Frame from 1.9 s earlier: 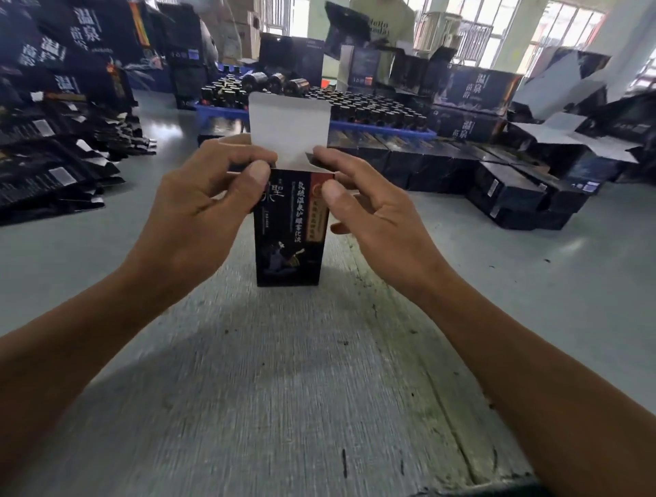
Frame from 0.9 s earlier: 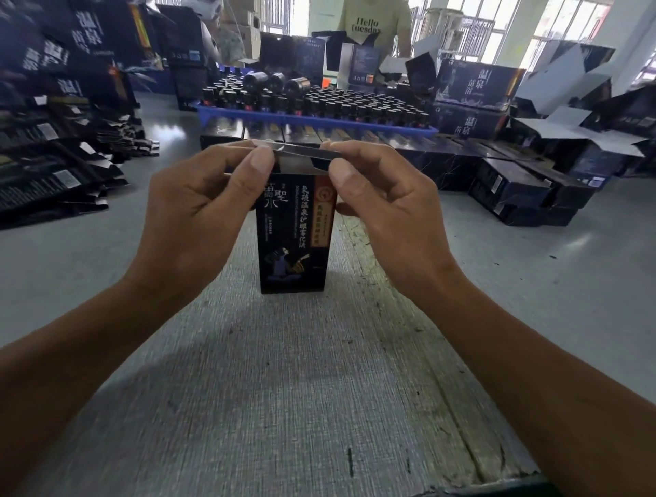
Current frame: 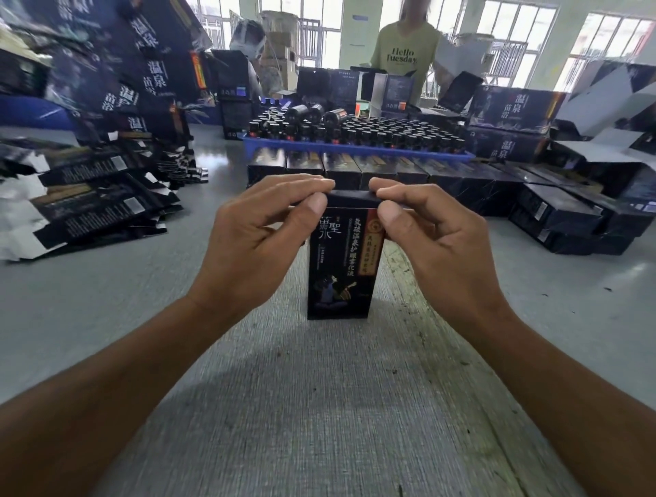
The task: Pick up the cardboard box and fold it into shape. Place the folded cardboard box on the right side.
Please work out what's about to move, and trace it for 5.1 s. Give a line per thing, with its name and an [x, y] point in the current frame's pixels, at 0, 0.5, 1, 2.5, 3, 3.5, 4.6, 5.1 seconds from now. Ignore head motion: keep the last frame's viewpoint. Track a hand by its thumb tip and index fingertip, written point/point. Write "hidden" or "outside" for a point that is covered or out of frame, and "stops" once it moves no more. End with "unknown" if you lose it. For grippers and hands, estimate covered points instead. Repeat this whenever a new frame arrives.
black printed cardboard box: [343, 256] [350, 247] [351, 206] hidden hidden hidden [531, 208] [531, 208]
black printed cardboard box: [87, 212] [87, 212] [87, 212] [87, 212] hidden hidden [283, 228] [307, 238]
left hand: [314, 197]/[328, 176] [336, 221]/[334, 194] [291, 197]/[275, 176] unknown
right hand: [385, 210]/[376, 198] [386, 212]/[379, 184] [313, 298]/[336, 219] unknown

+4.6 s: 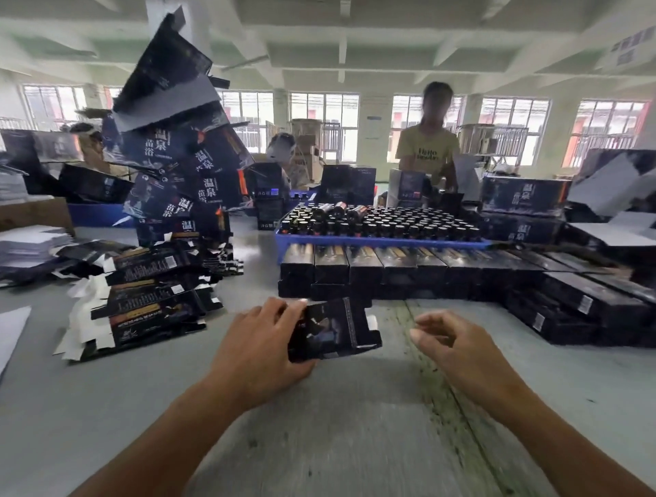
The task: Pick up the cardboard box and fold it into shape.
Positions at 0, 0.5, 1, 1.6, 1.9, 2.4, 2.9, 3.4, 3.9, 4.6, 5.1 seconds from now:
black printed cardboard box: [313, 330] [336, 343] [337, 334] [340, 334] [344, 334] [342, 333] [345, 338] [345, 331] [355, 339] [352, 318] [358, 340]
left hand: [322, 357]/[305, 297] [343, 369]/[328, 312] [375, 378]/[348, 290] [365, 373]/[372, 319] [360, 370]/[369, 322] [354, 366]/[367, 320] [358, 371]/[372, 335] [353, 365]/[365, 318] [373, 377]/[360, 292] [356, 372]/[375, 303] [345, 325]/[323, 278]
right hand: [410, 331]/[414, 327] [393, 340]/[384, 341] [381, 345]/[371, 315] [384, 334]/[391, 308] [387, 331]/[397, 287] [381, 341]/[372, 319] [376, 349]/[378, 328] [389, 335]/[382, 299] [381, 340]/[379, 329] [380, 342]/[391, 298] [373, 346]/[378, 317]

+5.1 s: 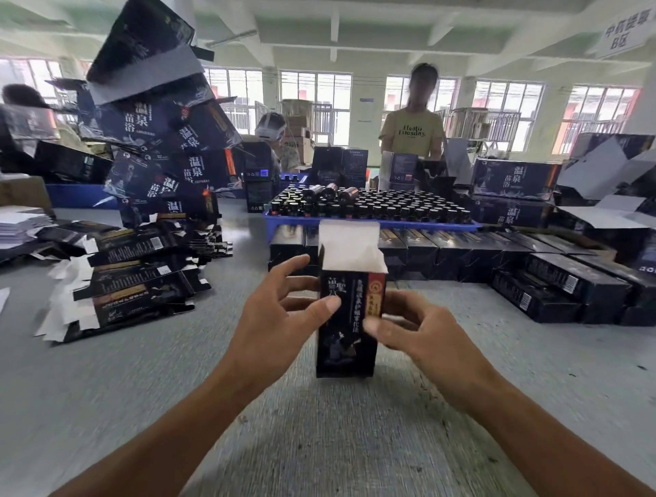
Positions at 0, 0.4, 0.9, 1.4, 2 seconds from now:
black printed cardboard box: [348, 318] [356, 326] [350, 334] stops
left hand: [336, 302]/[313, 256] [345, 315]/[340, 263] [333, 294]/[343, 280] [334, 295]/[342, 280] [332, 290]/[343, 261]
right hand: [364, 324]/[369, 295] [381, 307]/[387, 267] [389, 298]/[369, 269] [390, 295]/[386, 264] [391, 294]/[381, 280]

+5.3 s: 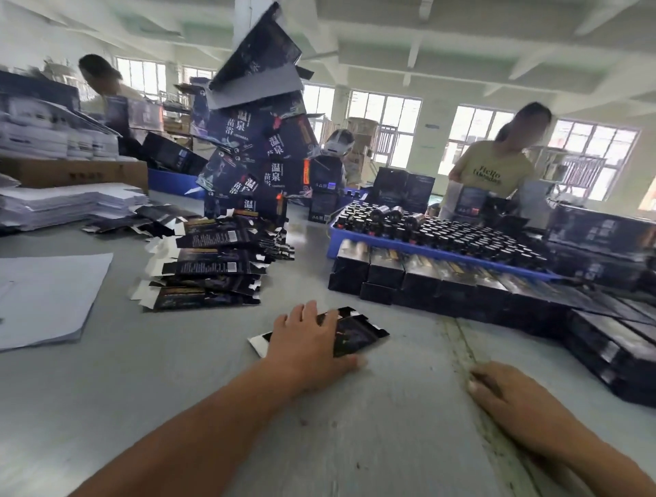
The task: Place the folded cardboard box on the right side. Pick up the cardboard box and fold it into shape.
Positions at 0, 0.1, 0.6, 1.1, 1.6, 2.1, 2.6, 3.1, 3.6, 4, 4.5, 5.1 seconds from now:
black printed cardboard box: hidden hidden [363, 328] [426, 348] [445, 358] [447, 347] [444, 346] [436, 340] [433, 343] [434, 340] [441, 354] [446, 356]

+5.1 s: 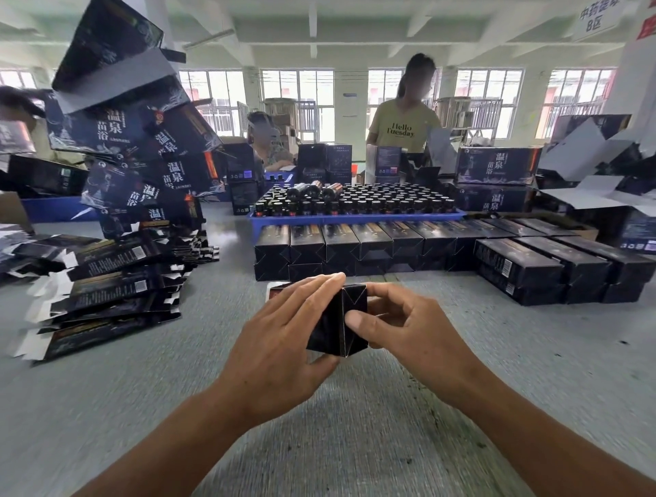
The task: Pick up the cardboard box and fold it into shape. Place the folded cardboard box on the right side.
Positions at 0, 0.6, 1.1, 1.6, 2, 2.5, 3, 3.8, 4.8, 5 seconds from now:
black printed cardboard box: [330, 320] [320, 294] [325, 332] [320, 336] [315, 342] [303, 359] [318, 353] [317, 312] [472, 272] [464, 271]
left hand: [341, 356]/[338, 274] [298, 284]/[300, 258] [341, 327]/[305, 262] [321, 295]/[324, 268] [319, 294]/[324, 283] [320, 297]/[314, 278] [312, 291]/[330, 271] [296, 300]/[280, 267] [324, 339]/[330, 325] [321, 335]/[327, 327]
right hand: [349, 318]/[351, 288] [360, 354]/[356, 310] [360, 306]/[369, 285] [365, 299]/[357, 263] [368, 297]/[365, 282] [374, 287]/[369, 271] [376, 289]/[366, 278] [319, 375]/[331, 310] [473, 284]/[483, 283] [463, 287]/[473, 277]

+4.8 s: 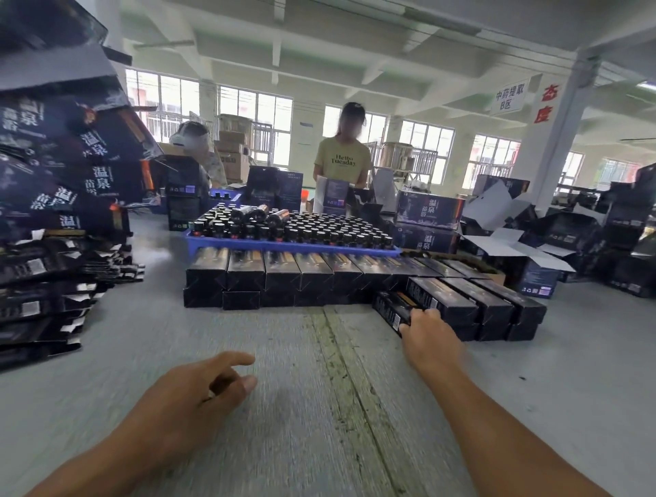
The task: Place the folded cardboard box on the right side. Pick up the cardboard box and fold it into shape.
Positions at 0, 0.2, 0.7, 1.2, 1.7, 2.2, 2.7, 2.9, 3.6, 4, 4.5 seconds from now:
black printed cardboard box: [26, 355] [26, 355] outside outside [96, 394] [115, 384] [174, 375] [196, 385] [207, 373] stops
left hand: [251, 380]/[260, 363] [248, 377]/[257, 366] [61, 352]/[40, 330] [87, 357]/[45, 356] [212, 395]/[189, 335] [211, 392]/[181, 319] [244, 390]/[237, 309] [253, 407]/[255, 320] [249, 393]/[271, 333] [248, 395]/[266, 331] [237, 396]/[263, 336]
right hand: [404, 320]/[413, 320] [395, 324]/[404, 314] [361, 359]/[362, 364] [368, 368]/[367, 364] [348, 356]/[346, 355] [337, 360]/[334, 349] [295, 349]/[302, 350] [293, 349]/[283, 341] [294, 345]/[288, 309] [297, 346]/[281, 328] [256, 408]/[271, 316]

